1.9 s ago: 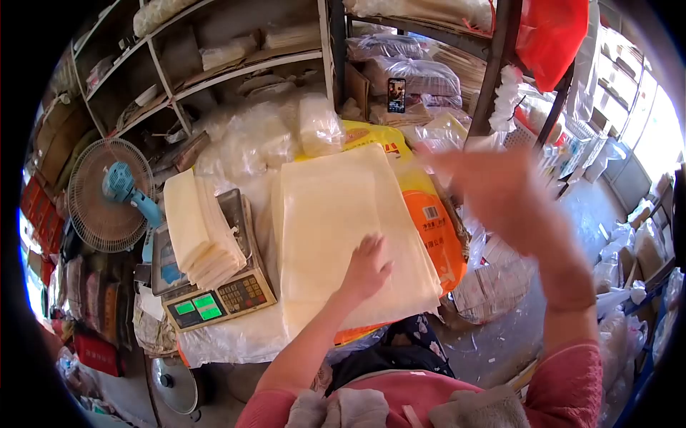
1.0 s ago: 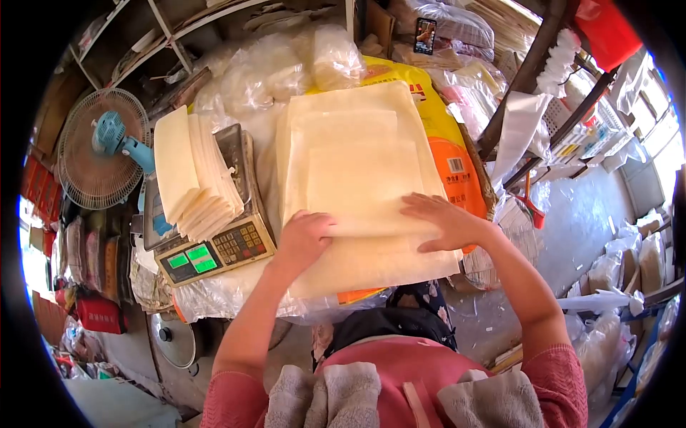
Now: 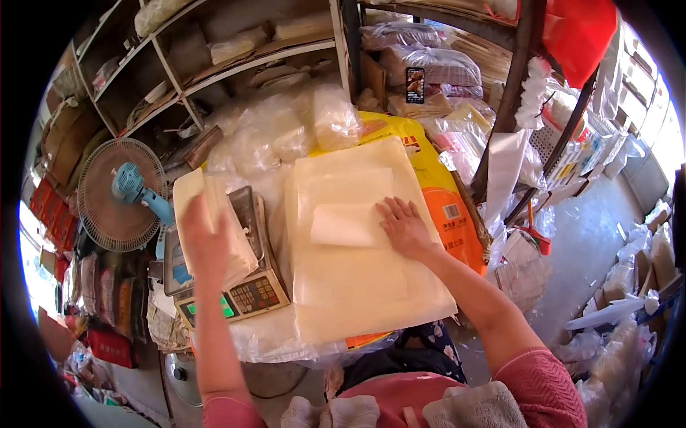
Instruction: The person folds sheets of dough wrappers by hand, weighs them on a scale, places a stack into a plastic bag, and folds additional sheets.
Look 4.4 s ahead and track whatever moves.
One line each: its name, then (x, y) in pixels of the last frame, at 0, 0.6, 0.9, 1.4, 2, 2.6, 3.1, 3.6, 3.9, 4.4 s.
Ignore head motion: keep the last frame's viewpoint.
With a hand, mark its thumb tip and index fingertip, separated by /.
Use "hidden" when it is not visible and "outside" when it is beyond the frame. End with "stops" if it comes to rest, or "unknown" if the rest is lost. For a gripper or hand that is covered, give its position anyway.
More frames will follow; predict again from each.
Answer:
stack of folded dough wrappers: (223, 233) (223, 233) (223, 233) (223, 233) (218, 233) (221, 230) (325, 213) (353, 233) (356, 237) (358, 247)
pale dough wrapper sheet: (356, 226) (356, 223) (355, 224) (356, 223) (354, 224) (355, 225) (401, 226) (452, 208) (441, 206) (345, 229)
folded dough wrapper: (190, 197) (182, 213) (144, 237) (170, 265) (175, 272) stops
left hand: (222, 213)/(203, 191) (174, 229)/(173, 222) (136, 253)/(128, 241) (163, 275)/(156, 266) (196, 233)/(205, 237) (201, 229)/(210, 225) (301, 221)/(310, 212) (336, 235)/(317, 231) (325, 223)/(310, 216) (265, 222)/(256, 204)
right hand: (385, 224)/(381, 205) (384, 224)/(378, 206) (383, 224)/(376, 207) (384, 223)/(376, 206) (385, 224)/(382, 206) (385, 223)/(385, 203) (414, 232)/(421, 221) (472, 218)/(465, 200) (462, 215)/(456, 189) (368, 233)/(371, 209)

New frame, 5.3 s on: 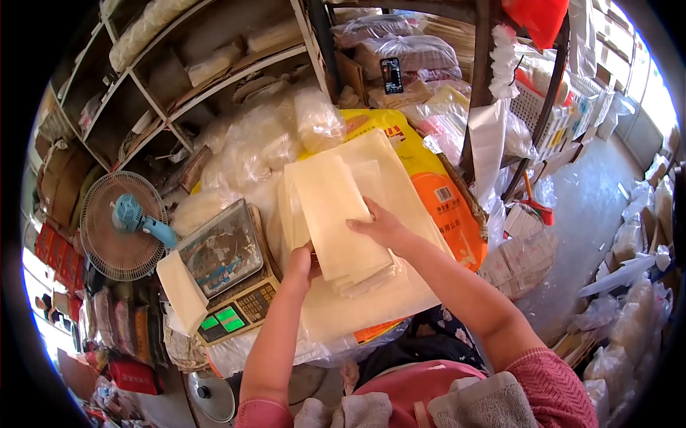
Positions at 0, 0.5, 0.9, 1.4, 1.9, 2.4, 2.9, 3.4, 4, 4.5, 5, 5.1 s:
stack of folded dough wrappers: (343, 223) (358, 214) (357, 226) (327, 204) (323, 203) (350, 219) (349, 207) (353, 213) stops
clear plastic bag: hidden hidden hidden hidden hidden hidden hidden hidden (480, 140) (480, 140) (476, 158) (452, 180)
left hand: (314, 237)/(327, 239) (319, 226)/(331, 226) (319, 233)/(326, 233) (310, 209)/(318, 200) (298, 216)/(306, 210) (323, 235)/(334, 231) (327, 237)/(334, 237) (325, 233)/(327, 223) (319, 217)/(244, 163) (370, 248)/(173, 92) (349, 288)/(309, 230) (412, 287)/(397, 253)
right hand: (349, 224)/(356, 197) (372, 205)/(364, 197) (373, 229)/(365, 208) (350, 186)/(332, 182) (352, 202)/(344, 204) (371, 220)/(358, 205) (332, 228)/(333, 205) (368, 203)/(368, 192) (537, 351)/(470, 400) (501, 166)/(515, 149) (489, 195)/(493, 193) (470, 227)/(474, 225)

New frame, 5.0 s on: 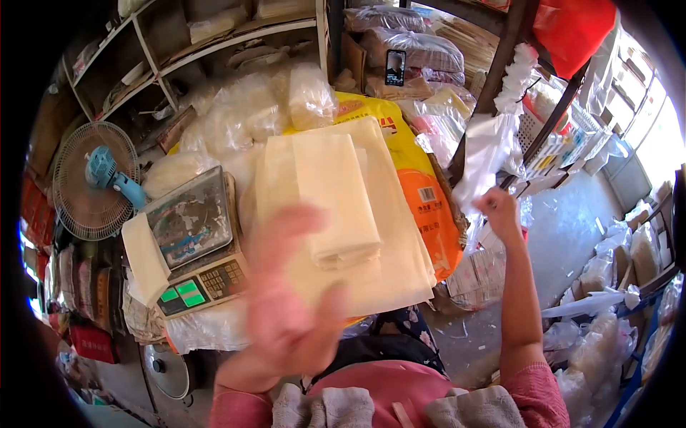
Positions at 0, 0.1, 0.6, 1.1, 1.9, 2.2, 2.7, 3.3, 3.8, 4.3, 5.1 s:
stack of folded dough wrappers: (337, 199) (337, 199) (337, 199) (337, 199) (337, 199) (337, 199) (337, 199) (337, 199) (337, 199) (334, 198) (360, 244)
clear plastic bag: (482, 166) (470, 184) (399, 277) (385, 324) (372, 320) (382, 322) (399, 305) (361, 314) (352, 256) (358, 247) (398, 302)
left hand: (344, 289)/(310, 214) (396, 288)/(382, 249) (360, 295)/(364, 286) (343, 309)/(348, 310) (337, 298)/(329, 284) (353, 315)/(353, 317) (326, 304)/(319, 281) (364, 321)/(364, 288) (286, 243)/(290, 236) (311, 254)/(317, 262) (360, 303)/(357, 287)
right hand: (477, 205)/(481, 203) (457, 234)/(461, 232) (434, 302)/(439, 290) (417, 306)/(420, 301) (391, 312)/(393, 312) (386, 320)/(402, 320) (473, 262)/(464, 252) (388, 348)/(398, 332) (395, 222)/(389, 226) (385, 237)/(386, 242) (415, 288)/(403, 277)

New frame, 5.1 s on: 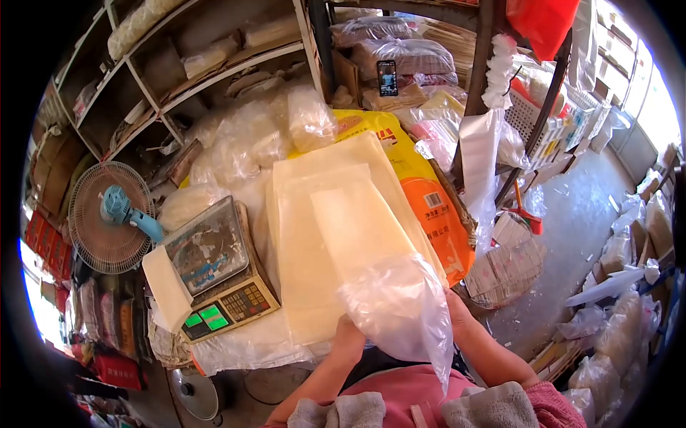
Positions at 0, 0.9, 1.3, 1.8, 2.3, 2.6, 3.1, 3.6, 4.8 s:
stack of folded dough wrappers: (370, 257) (409, 269) (337, 197) (335, 190) (342, 184) (340, 179) stops
clear plastic bag: (401, 308) (437, 263) (340, 191) (333, 196) (335, 189) (340, 204) (339, 206) (341, 208) (340, 213)
left hand: (375, 312)/(371, 297) (372, 246)/(363, 231) (309, 227)/(314, 217) (330, 229)/(333, 227) (316, 184)/(329, 170) (355, 288)/(370, 279) (354, 298)/(366, 286) (350, 302)/(361, 291) (347, 303)/(346, 301)
right hand: (426, 293)/(414, 284) (423, 261)/(403, 252) (376, 214)/(373, 210) (360, 229)/(364, 223) (378, 236)/(367, 228) (378, 292)/(377, 284) (380, 302)/(373, 287) (393, 298)/(380, 278) (401, 307)/(393, 299)

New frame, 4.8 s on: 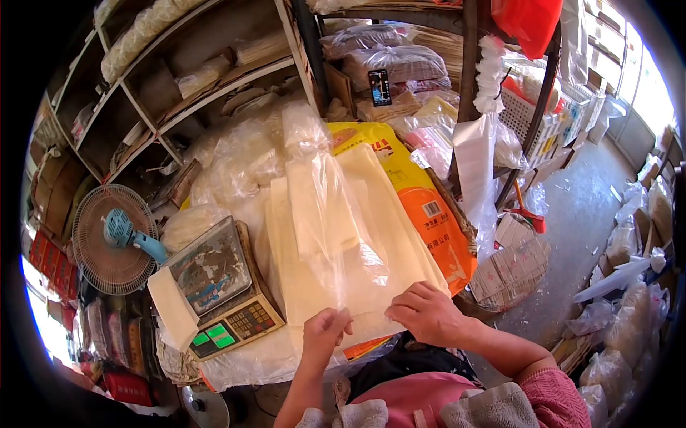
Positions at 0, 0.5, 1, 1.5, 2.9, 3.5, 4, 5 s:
left hand: (348, 318)/(348, 316) (376, 325)/(375, 317) (364, 315)/(363, 315) (365, 317)/(367, 324) (354, 302)/(351, 297) (357, 301)/(358, 297) (343, 309)/(335, 317) (349, 318)/(342, 323)
right hand: (400, 321)/(393, 314) (373, 321)/(362, 314) (370, 292)/(378, 287) (373, 332)/(388, 319) (368, 302)/(366, 291) (371, 305)/(367, 295) (496, 405)/outside (479, 174)/(499, 160)

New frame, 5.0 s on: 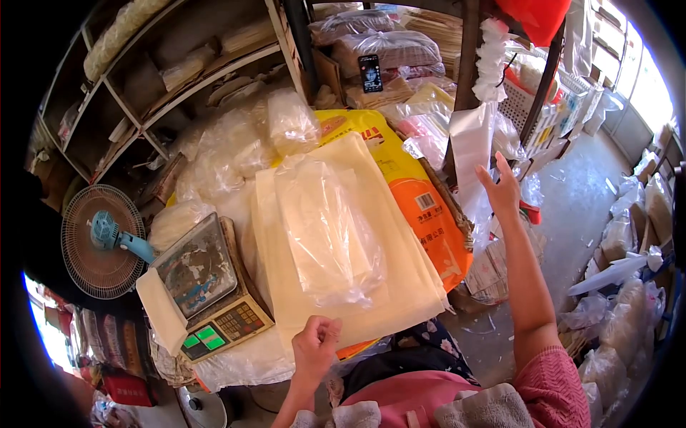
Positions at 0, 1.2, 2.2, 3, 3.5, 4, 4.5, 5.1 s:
clear plastic bag: (472, 155) (477, 172) (363, 346) (359, 366) (341, 365) (325, 364) (328, 347) (357, 366)
left hand: (339, 322)/(332, 327) (348, 332)/(344, 329) (319, 350)/(314, 347) (332, 350)/(326, 347) (369, 427)/outside outside outside (351, 345)/(359, 348)
right hand: (477, 167)/(499, 152) (472, 232)/(472, 229) unknown

